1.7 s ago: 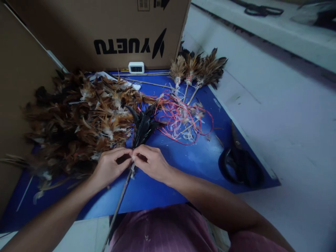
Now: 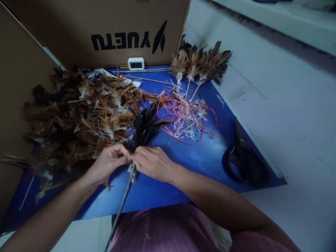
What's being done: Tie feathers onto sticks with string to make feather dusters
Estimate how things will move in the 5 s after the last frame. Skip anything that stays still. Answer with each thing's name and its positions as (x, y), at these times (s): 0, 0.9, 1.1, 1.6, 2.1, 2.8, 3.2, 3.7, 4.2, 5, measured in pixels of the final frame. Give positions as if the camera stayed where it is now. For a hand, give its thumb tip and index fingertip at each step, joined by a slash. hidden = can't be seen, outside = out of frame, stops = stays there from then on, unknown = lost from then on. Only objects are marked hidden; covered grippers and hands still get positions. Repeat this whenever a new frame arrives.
black feather duster on a stick: (135, 157) (135, 155) (136, 155) (136, 155) (137, 153) stops
left hand: (133, 158)/(128, 158) (131, 167)/(132, 167) (133, 169)/(132, 170) (132, 169)/(132, 170) (130, 164)/(130, 166) (130, 152)/(136, 151) (132, 156)/(138, 155) (127, 154)/(135, 152) (126, 155)/(133, 152) (135, 155)/(136, 158)
right hand: (135, 159)/(136, 162) (139, 152)/(135, 153) (139, 153)/(133, 155) (139, 153)/(136, 156) (144, 154)/(140, 155) (149, 152)/(146, 154) (145, 156)/(143, 154) (144, 151)/(143, 157) (149, 153)/(147, 157) (148, 153)/(145, 157)

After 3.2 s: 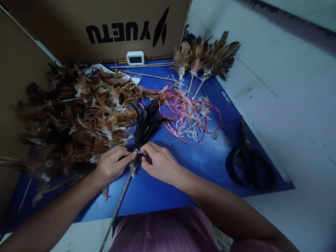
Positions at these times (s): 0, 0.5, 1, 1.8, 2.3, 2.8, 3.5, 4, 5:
black feather duster on a stick: (137, 153) (136, 153) (138, 153) (137, 154) (134, 155) (133, 157) (131, 157) (133, 156) (131, 154)
left hand: (131, 158)/(136, 158) (125, 156)/(133, 155) (124, 157)/(132, 154) (133, 158)/(134, 160) (133, 157)/(133, 155) (131, 158)/(133, 156) (130, 157)/(132, 156) (130, 158)/(130, 156) (127, 155)/(126, 153)
right hand: (144, 158)/(141, 156) (142, 153)/(141, 159) (148, 155)/(146, 160) (147, 154)/(144, 159) (141, 156)/(137, 159) (136, 158)/(137, 162) (137, 155)/(132, 156) (138, 156)/(135, 157) (135, 151)/(130, 151)

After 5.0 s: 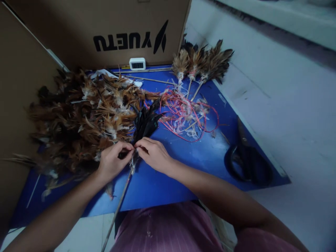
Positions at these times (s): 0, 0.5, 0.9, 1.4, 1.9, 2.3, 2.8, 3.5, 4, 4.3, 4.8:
black feather duster on a stick: (135, 151) (134, 148) (134, 150) (135, 150) (135, 151) (134, 151) (133, 151) (127, 117) (122, 97) (119, 99) (86, 104)
left hand: (132, 152)/(131, 150) (131, 150)/(129, 146) (130, 150)/(128, 146) (131, 152)/(126, 146) (131, 152)/(128, 147) (129, 151)/(126, 138) (131, 178)/(122, 179) (121, 149)/(126, 156) (130, 126)/(134, 129) (124, 125)/(129, 127) (98, 128)/(112, 126)
right hand: (139, 148)/(134, 149) (137, 148)/(132, 148) (138, 147)/(132, 149) (139, 150)/(135, 151) (141, 150)/(137, 151) (140, 150)/(136, 150) (148, 137)/(147, 137) (151, 137)/(151, 138) (133, 164)/(138, 164) (126, 178)/(131, 174) (129, 155)/(129, 153)

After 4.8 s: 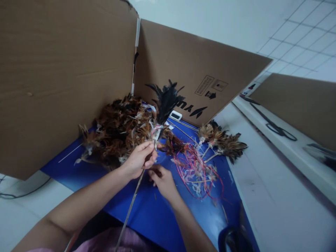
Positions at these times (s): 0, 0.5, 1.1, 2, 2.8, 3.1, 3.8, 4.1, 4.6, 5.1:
black feather duster on a stick: (157, 130) (126, 111) (123, 115) (149, 136) (224, 156) (221, 161) (216, 160) (212, 161) (204, 141) (141, 123)
pile of brown feathers: (123, 130) (132, 135) (132, 137) (124, 133) (131, 133) (131, 122) (132, 127) (129, 125) (144, 129) (146, 131)
left hand: (156, 144)/(159, 147) (122, 130)/(128, 130) (118, 138)/(125, 136) (145, 152)/(145, 154) (144, 178)/(156, 175) (141, 149)/(147, 146) (115, 164)/(131, 163) (109, 152)/(119, 150) (141, 133)/(141, 131) (141, 138)/(142, 136)
right hand: (149, 171)/(147, 170) (129, 175)/(134, 164) (113, 186)/(112, 183) (156, 160)/(152, 155) (187, 194)/(184, 189) (189, 201)/(185, 196) (185, 200)/(181, 195) (182, 200)/(178, 195) (172, 184)/(170, 179) (139, 155)/(136, 158)

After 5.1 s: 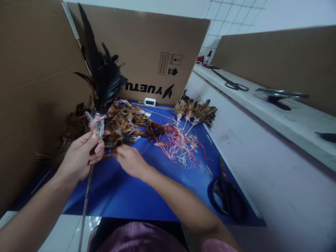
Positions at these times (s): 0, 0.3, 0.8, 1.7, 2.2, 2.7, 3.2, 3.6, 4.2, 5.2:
black feather duster on a stick: (98, 122) (82, 132) (115, 131) (128, 134) (133, 140) (133, 139) (133, 138) (133, 138) (127, 137) (129, 140)
pile of brown feathers: (113, 127) (106, 130) (90, 130) stops
small brown feather tuft: hidden hidden hidden (144, 142) (137, 133) (137, 135) (136, 134) (136, 133) (127, 131) (129, 134)
left hand: (102, 136)/(107, 134) (86, 145)/(86, 146) (107, 135)/(112, 137) (127, 137)/(131, 139) (133, 143)/(134, 144) (132, 141)/(134, 147) (134, 144)/(136, 146) (135, 143)/(137, 146) (129, 140)/(130, 142) (131, 142)/(131, 144)
right hand: (114, 154)/(114, 157) (123, 135)/(120, 133) (140, 140)/(138, 139) (147, 139)/(145, 138) (134, 146)/(131, 142) (131, 149)/(130, 143) (132, 149)/(130, 143) (134, 146)/(130, 142) (147, 148)/(141, 146) (145, 143)/(144, 142)

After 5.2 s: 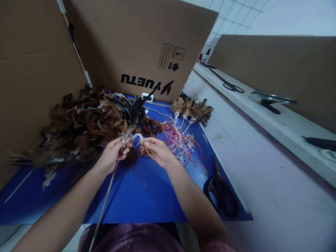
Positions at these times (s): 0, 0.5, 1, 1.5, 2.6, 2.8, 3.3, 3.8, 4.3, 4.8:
black feather duster on a stick: (127, 139) (129, 141) (131, 142) (131, 143) (121, 137) (123, 138) (132, 141) (131, 143) stops
small brown feather tuft: (144, 146) (138, 145) (134, 146) (133, 145) hidden hidden hidden hidden hidden hidden
small brown feather tuft: hidden hidden hidden hidden (132, 146) (138, 148) (135, 137) (131, 144) (133, 148) (137, 142)
left hand: (129, 141)/(129, 143) (132, 143)/(132, 145) (134, 145)/(136, 146) (134, 146)/(134, 147) (123, 140)/(122, 141) (124, 141)/(124, 141) (135, 147)/(133, 148) (136, 151)/(132, 150) (137, 151)/(133, 153) (136, 148)/(133, 152)
right hand: (145, 143)/(144, 141) (141, 144)/(136, 144) (136, 142)/(132, 145) (136, 140)/(134, 133) (133, 153)/(134, 150) (140, 150)/(140, 151) (141, 136)/(135, 136) (129, 142)/(132, 143) (128, 143)/(130, 144) (132, 153)/(131, 152)

